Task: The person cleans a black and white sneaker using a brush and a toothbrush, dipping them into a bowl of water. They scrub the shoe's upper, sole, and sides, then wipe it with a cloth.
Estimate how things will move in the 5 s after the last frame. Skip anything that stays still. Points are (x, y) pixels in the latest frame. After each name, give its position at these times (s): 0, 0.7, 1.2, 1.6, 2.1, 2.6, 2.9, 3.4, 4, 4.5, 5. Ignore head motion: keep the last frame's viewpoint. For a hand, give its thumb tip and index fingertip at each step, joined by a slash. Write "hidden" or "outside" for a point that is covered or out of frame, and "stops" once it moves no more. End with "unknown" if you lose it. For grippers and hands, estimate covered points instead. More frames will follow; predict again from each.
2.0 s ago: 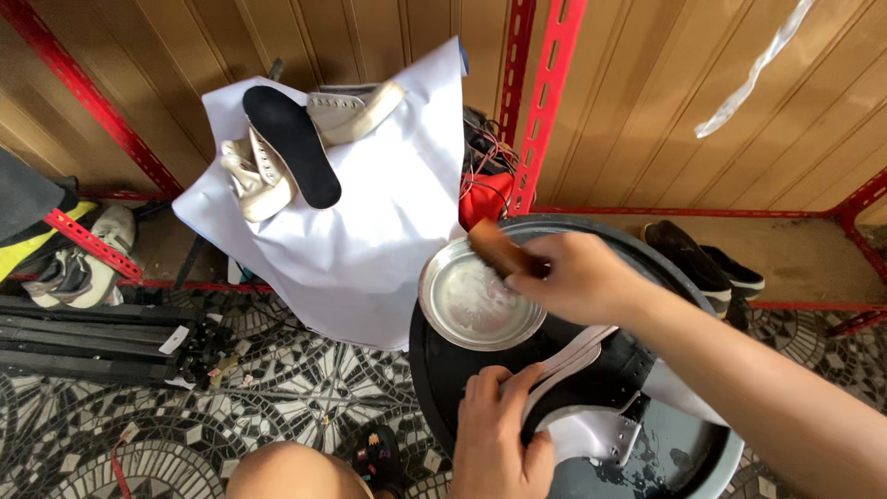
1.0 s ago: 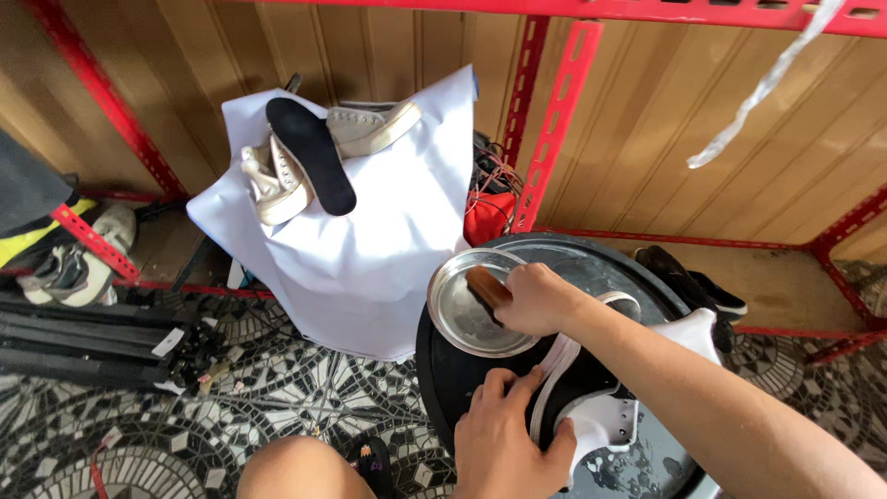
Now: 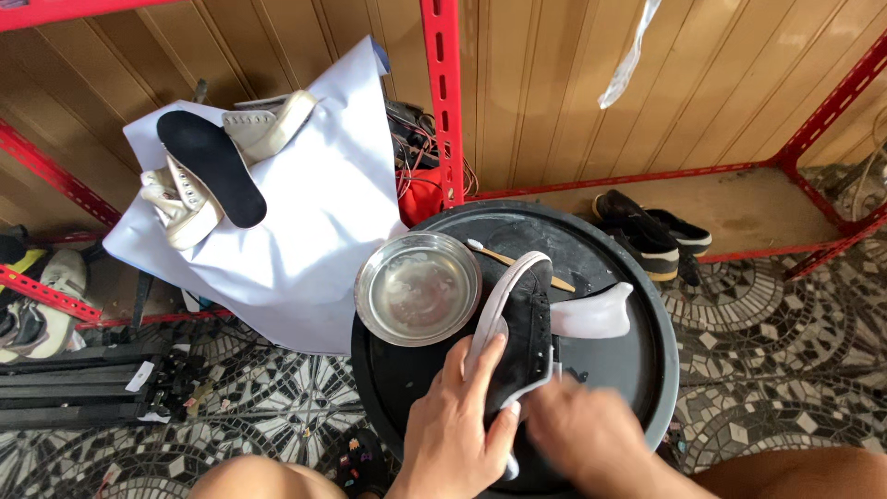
black and white sneaker: (524, 347) (530, 353) (528, 354) (533, 359) (538, 363) (534, 361) (533, 361) (539, 365) stops
left hand: (511, 410)/(499, 338) (513, 406)/(509, 335) (512, 410)/(510, 335) (511, 411)/(513, 336) (513, 411)/(517, 338) (509, 406)/(514, 335) (509, 407)/(513, 334) (516, 407)/(516, 333) (533, 415)/(523, 340) (524, 402)/(515, 334) (525, 403)/(515, 336)
right hand: (527, 408)/(536, 365) (534, 442)/(519, 416) (541, 459)/(529, 428) (558, 407)/(553, 370) (564, 401)/(559, 362) (556, 390)/(552, 352) (557, 395)/(552, 375) (566, 417)/(552, 361) (565, 438)/(544, 384) (544, 451)/(525, 404) (542, 455)/(519, 413)

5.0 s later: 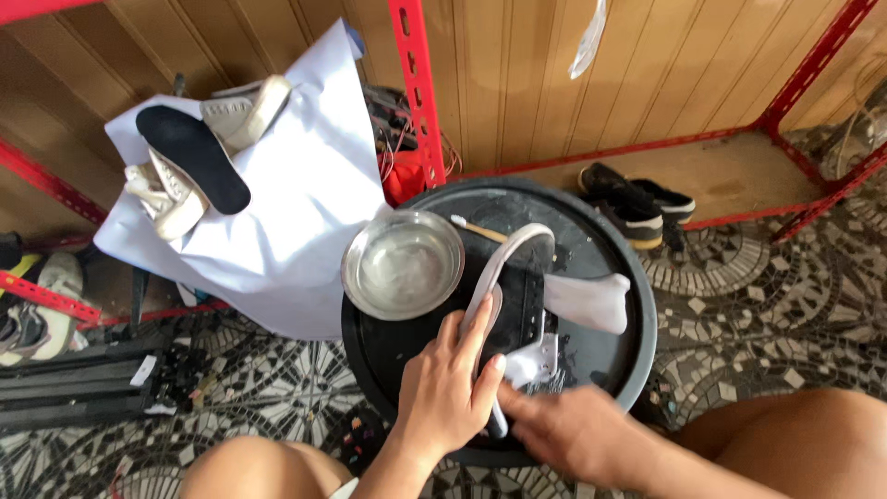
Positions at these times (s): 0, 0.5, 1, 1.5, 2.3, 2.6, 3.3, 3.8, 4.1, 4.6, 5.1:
right hand: (525, 415)/(503, 377) (540, 411)/(522, 374) (546, 392)/(537, 360) (540, 386)/(532, 355) (516, 376)/(527, 346) (535, 360)/(545, 320) (515, 364)/(535, 360) (534, 354)/(543, 338) (539, 348)/(557, 351) (539, 344)/(552, 344) (537, 352)/(549, 349)

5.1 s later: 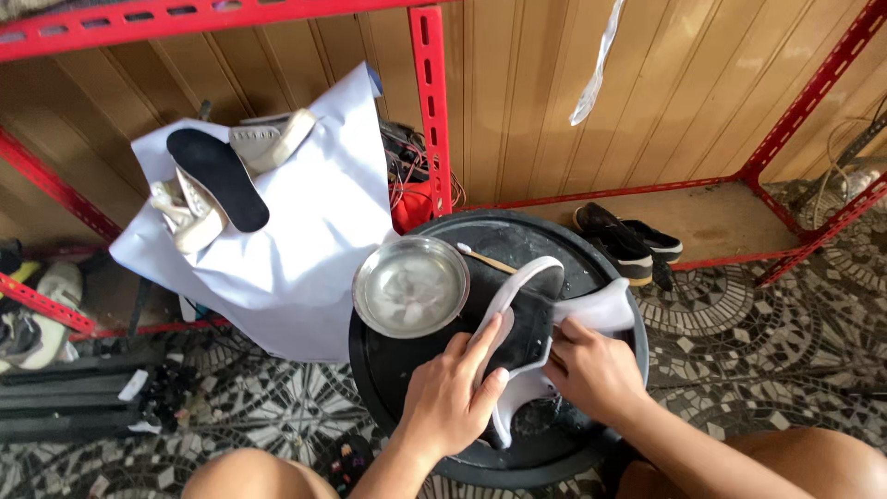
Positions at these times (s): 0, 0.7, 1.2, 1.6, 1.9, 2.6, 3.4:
left hand: (503, 371)/(499, 314) (507, 370)/(498, 314) (511, 370)/(500, 312) (512, 372)/(509, 314) (514, 374)/(527, 337) (513, 375)/(510, 325) (508, 373)/(512, 322)
right hand: (537, 371)/(548, 369) (516, 403)/(515, 396) (518, 396)/(525, 399) (528, 389)/(545, 394) (532, 383)/(546, 382) (518, 400)/(538, 415) (532, 380)/(533, 362)

